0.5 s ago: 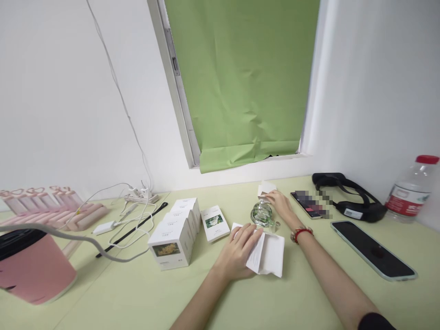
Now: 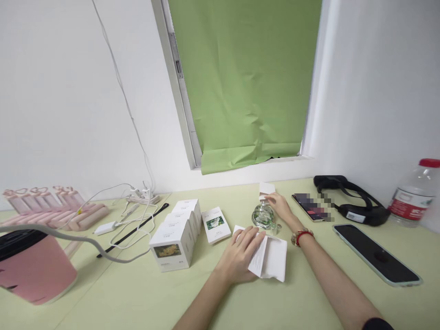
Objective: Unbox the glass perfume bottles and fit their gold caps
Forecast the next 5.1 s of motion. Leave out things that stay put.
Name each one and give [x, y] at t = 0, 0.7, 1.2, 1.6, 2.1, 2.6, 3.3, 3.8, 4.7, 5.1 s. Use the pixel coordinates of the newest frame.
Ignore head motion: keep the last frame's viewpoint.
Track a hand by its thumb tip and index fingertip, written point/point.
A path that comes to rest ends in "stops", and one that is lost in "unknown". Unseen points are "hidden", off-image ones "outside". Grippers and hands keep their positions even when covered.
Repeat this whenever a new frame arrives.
white perfume box with green picture: [263, 254] [223, 218] [245, 192] [234, 219] [231, 215] [230, 215] [229, 210] [227, 195] stops
white perfume box with green picture: [216, 225] [216, 224] [215, 224] [237, 230] [233, 233] [234, 233] [233, 225] [231, 208] stops
white perfume box with yellow picture: [170, 252] [170, 252] [170, 252] [170, 252] [170, 252] [170, 252] [170, 252] [170, 252] [170, 252] [168, 242]
left hand: [263, 268]/[265, 233] [224, 227]/[231, 213] [227, 234]/[218, 221] [237, 235]/[237, 221] [215, 222]/[219, 230] [237, 230]/[239, 220] [231, 227]/[234, 212] [228, 211]/[229, 199] [237, 258]/[249, 240] [185, 232]/[152, 225]
right hand: [269, 201]/[264, 199] [235, 211]/[232, 201] [249, 189]/[243, 180] [232, 210]/[220, 208] [226, 223]/[219, 205] [253, 200]/[249, 184] [276, 203]/[271, 186] [289, 195]/[279, 178] [279, 197]/[269, 184] [280, 203]/[267, 188]

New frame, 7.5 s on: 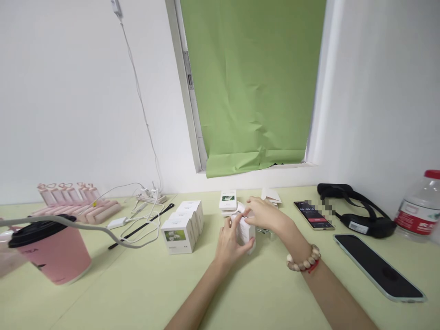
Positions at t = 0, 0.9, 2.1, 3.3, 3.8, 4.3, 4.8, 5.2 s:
white perfume box with yellow picture: [244, 232] [242, 231] [239, 221] [242, 219] [239, 224] [233, 220] [231, 218] [236, 223]
gold bottle cap: hidden hidden [245, 195] hidden hidden hidden [283, 218] [280, 221]
left hand: [250, 239]/[243, 215] [250, 239]/[236, 218] [241, 235]/[233, 209] [248, 231]/[236, 209] [244, 233]/[231, 210] [240, 230]/[223, 209] [238, 228]/[219, 209] [243, 234]/[229, 213]
right hand: [248, 218]/[244, 218] [245, 226]/[249, 230] [246, 197]/[241, 199] outside unknown

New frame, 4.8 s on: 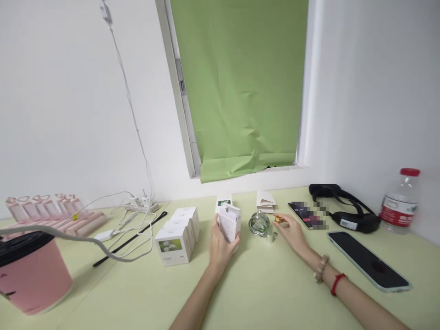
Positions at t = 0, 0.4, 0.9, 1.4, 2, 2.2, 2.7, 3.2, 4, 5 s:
white perfume box with yellow picture: [229, 224] [234, 229] [237, 232] [240, 242] [254, 252] [254, 249] [236, 227] [230, 227] [245, 233] [249, 237]
left hand: [236, 233]/[216, 214] [242, 239]/[226, 219] [244, 244]/[228, 221] [245, 246]/[238, 227] [258, 266]/[260, 235] [256, 263]/[258, 231] [241, 238]/[227, 217] [238, 235]/[222, 217] [248, 241]/[236, 220] [251, 246]/[241, 223]
right hand: [274, 222]/[273, 216] [275, 227]/[271, 218] [274, 226]/[273, 215] [260, 251]/[249, 248] [267, 244]/[254, 230] [269, 242]/[256, 238] [281, 221]/[279, 219] [281, 235]/[274, 228] [283, 223]/[281, 223] [279, 231]/[280, 232]

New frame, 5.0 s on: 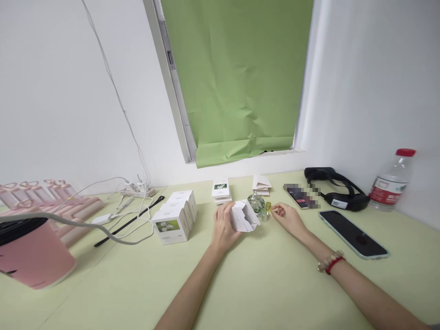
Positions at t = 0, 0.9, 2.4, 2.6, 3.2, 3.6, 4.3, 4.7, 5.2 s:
white perfume box with yellow picture: [243, 217] [238, 216] [245, 225] [244, 222] [238, 217] [223, 211] [217, 203] stops
round glass perfume bottle: hidden hidden hidden hidden [254, 225] [250, 224] [260, 228] [261, 227] [263, 226]
left hand: [245, 225]/[235, 204] [243, 224]/[231, 203] [261, 239]/[267, 220] [256, 236]/[264, 219] [247, 227]/[253, 212] [234, 220]/[238, 205] [227, 208]/[202, 196] [226, 209]/[204, 199] [226, 209]/[205, 199]
right hand: [272, 211]/[272, 212] [270, 213]/[270, 210] [267, 224]/[253, 210] [263, 222]/[253, 220] [259, 220]/[254, 216] [258, 220]/[253, 217] [257, 222]/[257, 217] [254, 245]/[253, 216] [256, 243]/[261, 217]

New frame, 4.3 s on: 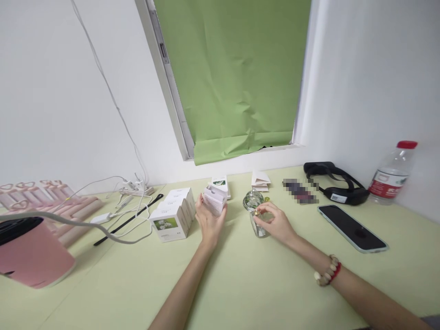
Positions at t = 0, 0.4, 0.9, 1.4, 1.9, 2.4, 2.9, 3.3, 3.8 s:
white perfume box with yellow picture: [214, 200] [214, 202] [214, 202] [215, 203] [216, 203] [216, 203] [216, 202] [227, 208] [236, 213]
round glass perfume bottle: [258, 225] [260, 223] [262, 222] [254, 215] [252, 211] [253, 208] [255, 204] [255, 201] [256, 199]
white cardboard insert: hidden hidden hidden hidden hidden hidden hidden [231, 209] [248, 213]
left hand: [225, 205]/[199, 194] [224, 206]/[201, 196] [224, 206]/[203, 196] [225, 207]/[204, 197] [225, 207]/[208, 199] [225, 207]/[209, 199] [226, 208]/[206, 199] [230, 215]/[217, 197] [243, 221]/[238, 204]
right hand: [256, 218]/[255, 213] [253, 241]/[251, 213] [254, 239]/[259, 214] [256, 218]/[259, 209] [259, 215]/[256, 216] [257, 223]/[248, 213] [258, 221]/[249, 208] [260, 213]/[257, 209] [251, 223]/[249, 219]

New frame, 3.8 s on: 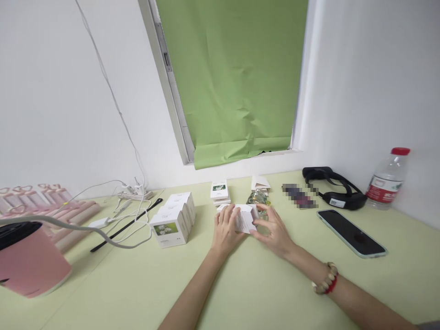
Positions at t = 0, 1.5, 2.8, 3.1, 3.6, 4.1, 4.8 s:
white perfume box with yellow picture: [237, 218] [223, 212] [218, 200] [217, 198] [214, 191] [216, 188] [218, 187]
white cardboard insert: [249, 218] [260, 182] [269, 189] stops
left hand: [244, 227]/[239, 209] [223, 222]/[227, 202] [223, 216]/[209, 200] [215, 213]/[207, 197] [208, 202]/[203, 195] [215, 206]/[210, 195] [216, 208]/[215, 195]
right hand: [252, 228]/[250, 224] [270, 190]/[267, 188] [231, 213]/[216, 197] [232, 209]/[216, 196] [224, 204]/[216, 189] [222, 205]/[218, 188] [223, 207]/[216, 191]

